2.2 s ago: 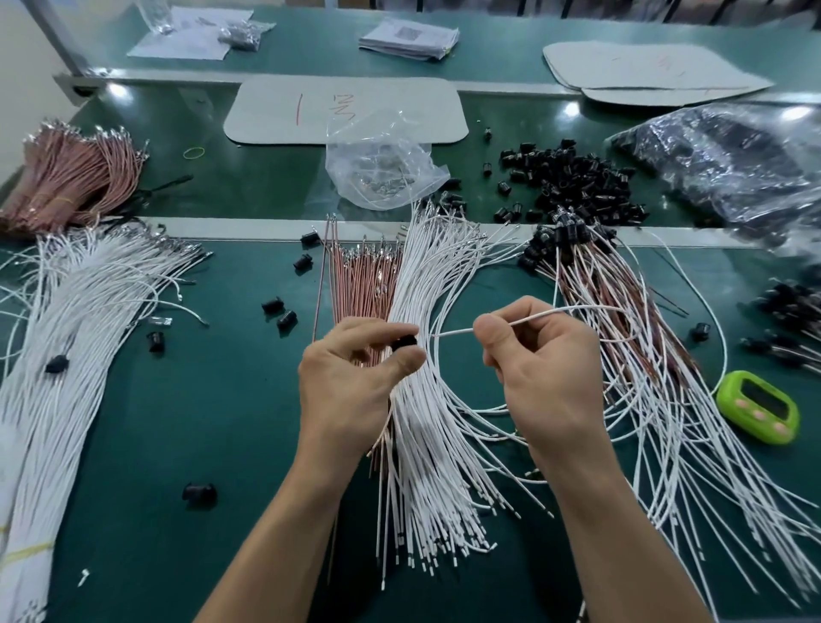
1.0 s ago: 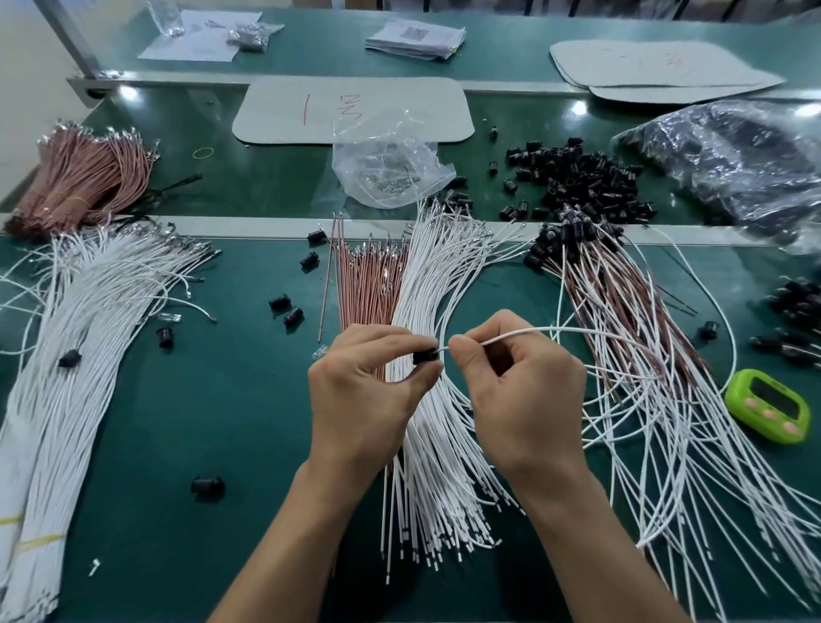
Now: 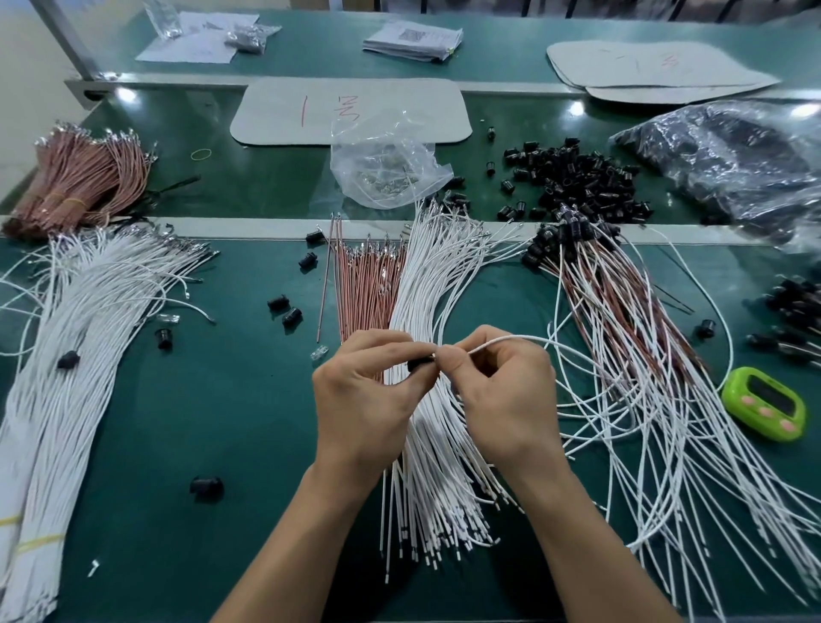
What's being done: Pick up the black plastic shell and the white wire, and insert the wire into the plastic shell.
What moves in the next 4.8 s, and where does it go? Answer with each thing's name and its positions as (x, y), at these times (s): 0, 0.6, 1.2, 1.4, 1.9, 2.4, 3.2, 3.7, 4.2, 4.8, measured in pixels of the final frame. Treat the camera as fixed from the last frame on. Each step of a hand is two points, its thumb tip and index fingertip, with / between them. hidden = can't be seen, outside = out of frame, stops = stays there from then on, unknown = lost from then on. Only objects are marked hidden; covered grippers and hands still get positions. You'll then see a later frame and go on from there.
black plastic shell: (421, 364) (438, 367) (472, 337) (541, 313) (520, 310) (462, 333) (414, 333) (306, 310) (225, 288) (295, 294)
white wire: (588, 360) (587, 372) (572, 365) (483, 308) (388, 336) (310, 344) (287, 346) (356, 338) (309, 306) (287, 286)
left hand: (437, 362)/(434, 342) (447, 378)/(434, 322) (391, 338)/(385, 309) (289, 318)/(272, 292) (257, 318)/(238, 280) (444, 351)/(441, 318) (407, 357)/(411, 315) (323, 319)/(311, 307) (244, 300)/(219, 280) (308, 301)/(293, 277)
right hand: (440, 342)/(447, 369) (447, 344)/(448, 380) (470, 329)/(468, 352) (541, 308)/(538, 315) (528, 303)/(516, 297) (444, 346)/(451, 323) (395, 342)/(409, 333) (347, 338)/(384, 361) (315, 339)/(373, 351) (391, 336)/(385, 366)

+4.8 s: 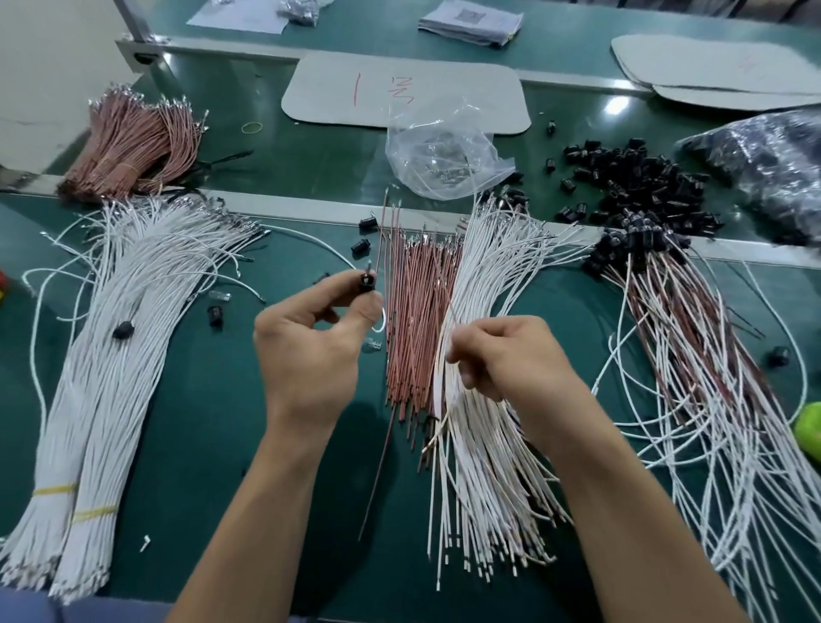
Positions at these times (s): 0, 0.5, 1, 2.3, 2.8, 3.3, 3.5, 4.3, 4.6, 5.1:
black plastic shell: (367, 281) (451, 306) (486, 298) (497, 313) (491, 316) (502, 309) (494, 314) (491, 296) (488, 290) (497, 301)
white wire: (359, 272) (374, 281) (374, 295) (398, 273) (388, 305) (386, 308) (381, 306) (386, 303) (384, 305) (391, 297)
reddish-brown wire: (443, 366) (579, 313) (600, 225) (658, 286) (625, 283) (647, 299) (639, 294) (661, 291) (675, 293) (664, 296)
left hand: (379, 290)/(367, 264) (460, 317)/(455, 292) (490, 308)/(499, 283) (494, 321)/(509, 300) (487, 320)/(500, 302) (503, 316)/(512, 294) (490, 320)/(504, 296) (492, 303)/(500, 280) (483, 295)/(499, 288) (498, 302)/(512, 292)
right hand: (453, 333)/(448, 364) (580, 337)/(580, 344) (546, 271)/(546, 267) (529, 299)/(528, 292) (522, 301)/(525, 295) (532, 295)/(534, 295) (520, 300)/(526, 295) (557, 277)/(558, 282) (551, 273)/(549, 280) (546, 279)/(543, 282)

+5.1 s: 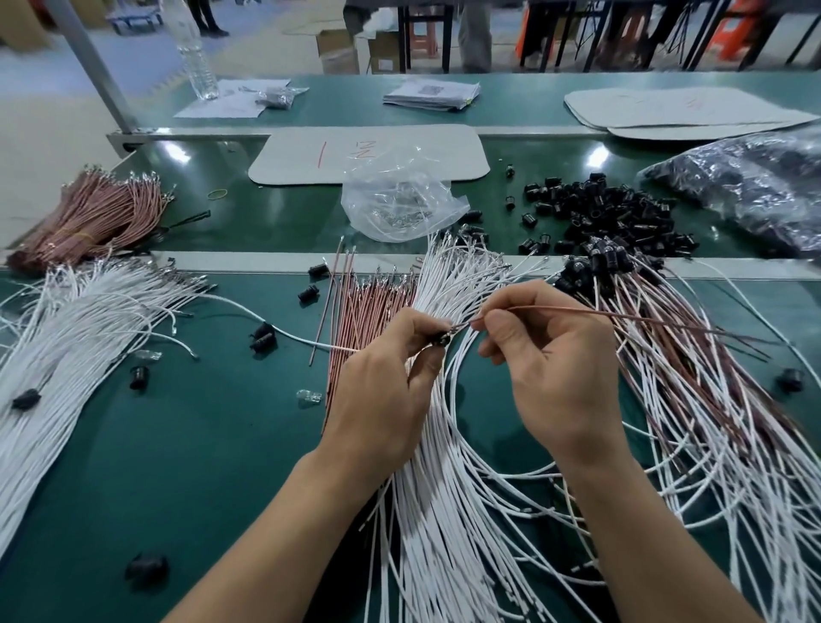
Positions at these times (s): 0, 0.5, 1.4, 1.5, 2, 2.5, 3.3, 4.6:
black plastic shell: (439, 339) (440, 340) (433, 346) (433, 346) (434, 347) (437, 351) (436, 342) (394, 361)
reddish-brown wire: (622, 316) (628, 310) (601, 325) (614, 311) (608, 303) (606, 292) (579, 304) (586, 316)
left hand: (442, 341)/(452, 327) (438, 348)/(446, 328) (434, 351)/(435, 342) (435, 354)/(436, 343) (437, 356)/(437, 343) (442, 360)/(441, 346) (446, 355)/(446, 326) (437, 334)/(430, 338)
right hand: (489, 309)/(484, 313) (489, 317)/(481, 323) (463, 330)/(469, 344) (466, 326)/(473, 341) (472, 328)/(477, 351) (468, 327)/(475, 347) (473, 328)/(471, 329) (454, 330)/(460, 342)

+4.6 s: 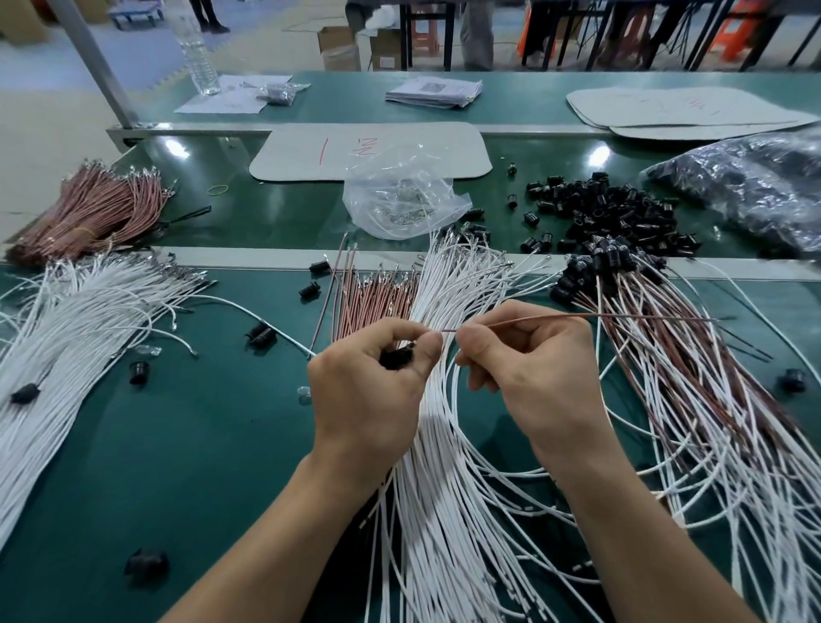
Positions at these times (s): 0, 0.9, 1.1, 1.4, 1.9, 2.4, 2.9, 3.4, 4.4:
black plastic shell: (396, 358) (444, 326) (440, 328) (438, 336) (432, 345) (418, 350) (441, 376) stops
white wire: (303, 348) (302, 343) (299, 342) (303, 339) (296, 334) (294, 334) (313, 362) stops
reddish-brown wire: (590, 315) (574, 392) (573, 407) (606, 377) (593, 383) (593, 335) (595, 288) (570, 298) (597, 286)
left hand: (439, 332)/(432, 335) (452, 335)/(454, 296) (450, 338)/(448, 303) (443, 338)/(445, 316) (417, 315)/(435, 327) (422, 318)/(422, 313) (452, 343)/(456, 341) (456, 347)/(461, 348) (453, 349)/(458, 349)
right hand: (457, 328)/(464, 340) (424, 349)/(427, 363) (417, 348)/(419, 359) (426, 352)/(439, 359) (426, 370)/(429, 371) (499, 312)/(480, 301) (479, 311)/(476, 345) (475, 312)/(464, 344) (460, 323)/(457, 351)

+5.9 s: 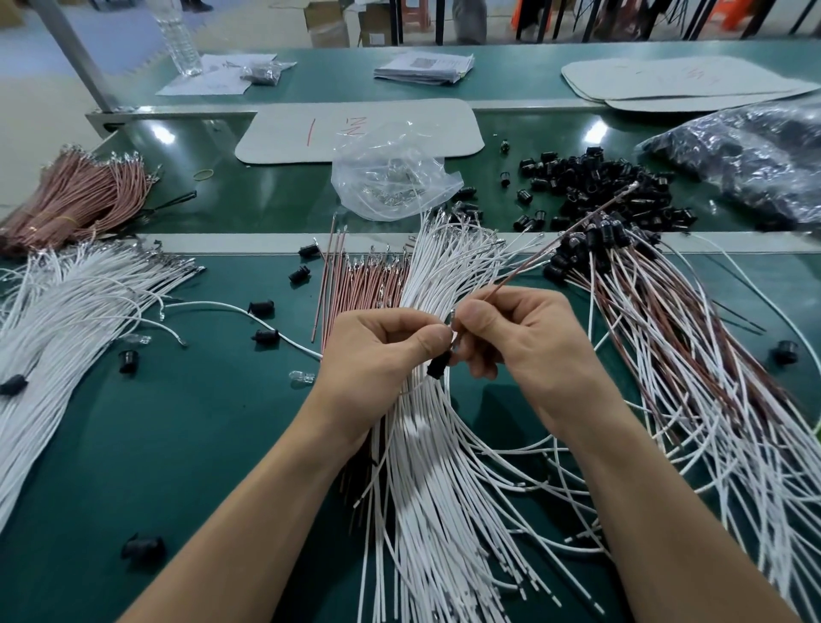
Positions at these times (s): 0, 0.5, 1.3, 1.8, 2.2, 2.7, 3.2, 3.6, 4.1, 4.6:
black plastic shell: (439, 365) (438, 365) (436, 363) (436, 364) (411, 332) (411, 336) (312, 288) (363, 308) (425, 326) (421, 338)
white wire: (308, 352) (309, 353) (310, 353) (310, 354) (293, 346) (290, 347) (320, 354) (251, 329) (299, 364) (287, 364)
reddish-brown wire: (539, 256) (528, 265) (529, 273) (516, 277) (437, 275) (433, 279) (383, 347) (416, 363) (454, 392) (458, 407)
left hand: (446, 336)/(456, 340) (447, 335)/(455, 338) (445, 332)/(454, 334) (446, 334)/(453, 332) (409, 298)/(416, 304) (406, 300)/(413, 312) (300, 269)/(306, 272) (345, 277)/(356, 285) (416, 303)/(422, 303) (413, 297)/(410, 292)
right hand: (457, 305)/(455, 328) (478, 296)/(473, 325) (452, 316)/(451, 334) (472, 293)/(471, 316) (401, 366)/(414, 371) (399, 376)/(418, 398) (444, 393)/(464, 399) (479, 353)/(462, 280) (417, 348)/(408, 349) (418, 358)/(404, 345)

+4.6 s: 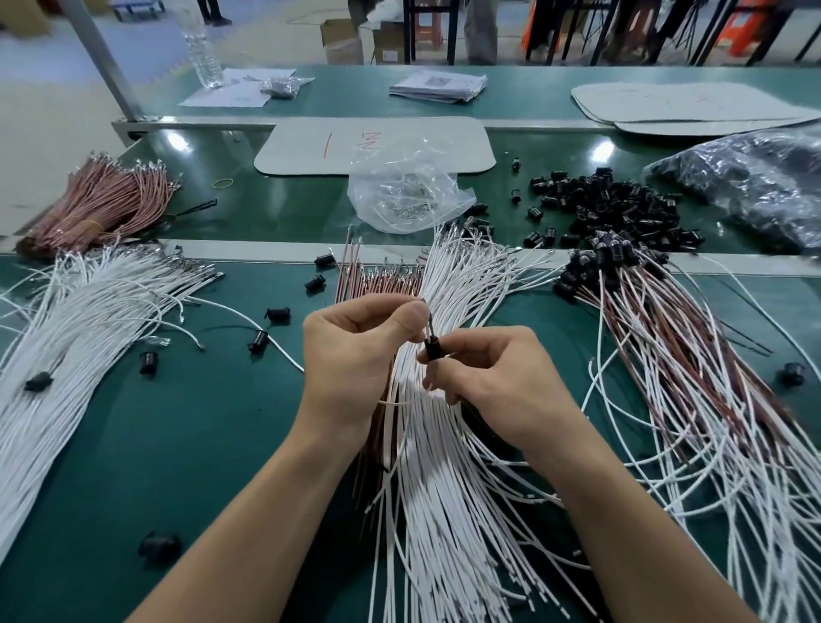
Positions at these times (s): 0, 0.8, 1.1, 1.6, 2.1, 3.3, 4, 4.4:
black plastic shell: (434, 348) (444, 366) (449, 368) (447, 371) (446, 371) (447, 379) (448, 384) (450, 394)
white wire: (303, 370) (312, 380) (366, 445) (363, 451) (331, 444) (357, 467) (376, 464) (377, 465)
reddish-brown wire: (468, 417) (477, 434) (481, 440) (479, 443) (482, 451) (492, 453) stops
small clear plastic insert: (312, 384) (312, 384) (312, 384) (312, 384) (312, 384) (426, 318) (464, 332) (462, 339)
left hand: (426, 308)/(424, 303) (427, 320)/(437, 314) (445, 332)/(447, 328) (447, 329)/(444, 321) (268, 395)/(288, 367) (425, 322)/(428, 312) (455, 343)/(429, 326) (469, 359)/(434, 313)
right hand: (430, 368)/(416, 355) (435, 341)/(436, 340) (436, 347)/(437, 343) (434, 344)/(432, 338) (434, 347)/(435, 344) (437, 352)/(438, 341) (470, 317)/(466, 320) (475, 328)/(460, 338)

